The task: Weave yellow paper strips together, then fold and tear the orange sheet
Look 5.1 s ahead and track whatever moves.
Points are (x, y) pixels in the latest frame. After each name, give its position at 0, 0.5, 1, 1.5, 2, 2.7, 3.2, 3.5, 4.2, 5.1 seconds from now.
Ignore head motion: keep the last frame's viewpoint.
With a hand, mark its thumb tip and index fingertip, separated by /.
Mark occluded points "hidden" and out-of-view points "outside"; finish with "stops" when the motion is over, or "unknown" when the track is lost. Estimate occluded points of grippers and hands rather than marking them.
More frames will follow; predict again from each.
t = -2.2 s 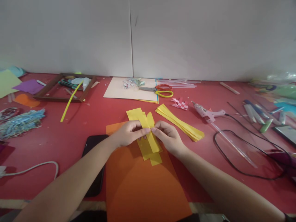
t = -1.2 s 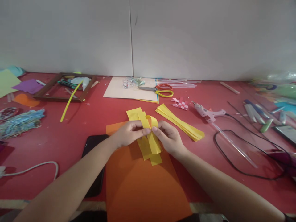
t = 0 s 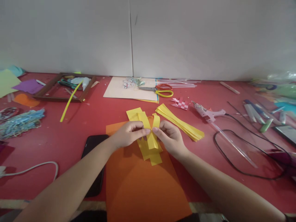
yellow paper strip: (151, 131) (149, 129) (150, 128) (149, 124) (149, 123) (149, 125) (151, 127) (157, 123) (183, 107) hidden
yellow paper strip: (154, 155) (154, 155) (154, 155) (154, 155) (154, 155) (154, 155) (154, 155) (154, 155) (154, 155) (148, 137)
left hand: (151, 130)/(142, 136) (153, 134)/(149, 140) (152, 132)/(146, 138) (151, 129)/(144, 138) (151, 131)/(141, 137) (153, 137)/(146, 143) (155, 145)/(149, 147) (155, 150)/(146, 151) (156, 137)/(149, 142) (141, 117)/(141, 120)
right hand: (153, 127)/(160, 134) (152, 128)/(156, 134) (152, 127)/(157, 135) (151, 127)/(152, 132) (152, 126)/(156, 136) (151, 128)/(157, 137) (153, 124)/(155, 132) (159, 119)/(156, 120) (176, 109)/(175, 110) (141, 143)/(141, 123)

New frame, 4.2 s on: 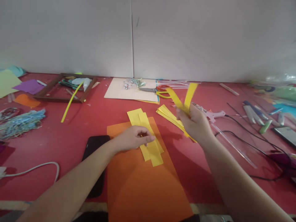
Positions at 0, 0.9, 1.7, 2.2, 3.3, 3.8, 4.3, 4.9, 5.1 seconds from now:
yellow paper strip: (151, 144) (149, 138) (157, 130) (158, 133) (157, 134) (157, 135) (158, 134) stops
left hand: (157, 138)/(150, 142) (142, 118)/(142, 120) (146, 122)/(143, 118) (150, 122)/(152, 126) (150, 127)/(143, 122) (151, 127)/(145, 125) (147, 128)/(146, 127) (150, 130)/(146, 127) (149, 128)/(147, 126)
right hand: (177, 110)/(176, 111) (142, 144)/(141, 124) (157, 131)/(147, 125) (163, 135)/(151, 126) (151, 135)/(148, 130) (151, 136)/(150, 132) (151, 134)/(149, 132) (150, 136)/(147, 131) (149, 135)/(149, 133)

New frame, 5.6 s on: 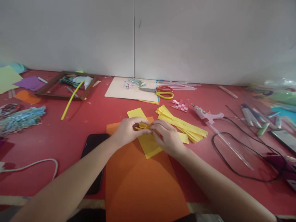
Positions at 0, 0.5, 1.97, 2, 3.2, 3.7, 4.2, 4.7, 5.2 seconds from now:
yellow paper strip: (161, 133) (159, 118) (180, 122) (180, 122) (180, 122) (183, 124) (191, 118) (182, 122) (181, 120)
left hand: (152, 131)/(150, 125) (145, 117)/(141, 118) (152, 127)/(150, 123) (152, 127)/(150, 123) (152, 127)/(149, 124) (151, 129)/(149, 126) (144, 119)/(138, 117) (151, 128)/(144, 120) (155, 130)/(149, 120)
right hand: (153, 130)/(149, 131) (154, 133)/(152, 135) (154, 125)/(154, 127) (154, 125)/(154, 127) (154, 124)/(154, 127) (151, 127)/(153, 135) (162, 117)/(163, 119) (154, 122)/(155, 126) (151, 124)/(152, 128)

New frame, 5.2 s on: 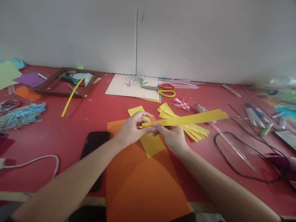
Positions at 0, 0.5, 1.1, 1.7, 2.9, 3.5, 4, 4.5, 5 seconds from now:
yellow paper strip: (184, 119) (184, 118) (176, 115) (174, 115) (162, 118) (160, 120) (155, 125) stops
left hand: (157, 129)/(150, 118) (151, 122)/(145, 114) (154, 125)/(149, 124) (153, 126)/(150, 123) (156, 129)/(151, 135) (155, 128)/(151, 133) (156, 127)/(153, 127) (157, 130)/(153, 124) (156, 133)/(157, 132)
right hand: (153, 123)/(154, 127) (159, 119)/(160, 122) (155, 124)/(156, 128) (154, 124)/(155, 128) (156, 121)/(160, 129) (158, 119)/(163, 127) (155, 123)/(160, 130) (158, 120)/(164, 129) (160, 117)/(166, 127)

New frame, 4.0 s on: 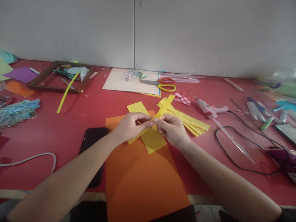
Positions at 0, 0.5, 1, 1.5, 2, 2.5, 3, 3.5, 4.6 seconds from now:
yellow paper strip: (154, 120) (155, 121) (155, 122) (153, 126) (152, 127) (150, 128) (148, 134) (148, 136) (165, 152)
left hand: (155, 122)/(153, 123) (156, 125)/(152, 119) (155, 128)/(156, 127) (155, 133)/(161, 126) (155, 134)/(161, 124) (154, 126)/(158, 125) (152, 131)/(162, 124) (153, 132)/(162, 119) (155, 126)/(150, 124)
right hand: (154, 118)/(160, 125) (158, 114)/(164, 124) (160, 112)/(166, 122) (162, 111)/(168, 120) (162, 111)/(164, 118) (163, 111)/(166, 118) (162, 113)/(165, 119) (163, 110)/(165, 117) (153, 123)/(155, 124)

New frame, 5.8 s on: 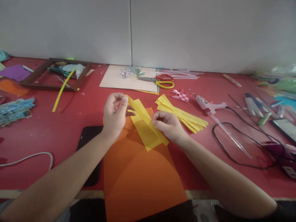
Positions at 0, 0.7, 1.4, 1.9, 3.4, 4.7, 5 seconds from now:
yellow paper strip: (147, 120) (141, 113) (123, 100) (152, 131) (165, 139) (155, 158) (155, 158)
left hand: (131, 95)/(124, 98) (144, 109)/(138, 108) (121, 91)/(118, 98) (153, 120)/(147, 119) (147, 111)/(145, 110) (147, 122)/(146, 126) (148, 121)/(147, 124)
right hand: (153, 123)/(154, 123) (153, 122)/(154, 122) (162, 115)/(163, 115) (145, 124)/(150, 126) (152, 119)/(155, 117) (148, 122)/(151, 125) (150, 122)/(152, 125)

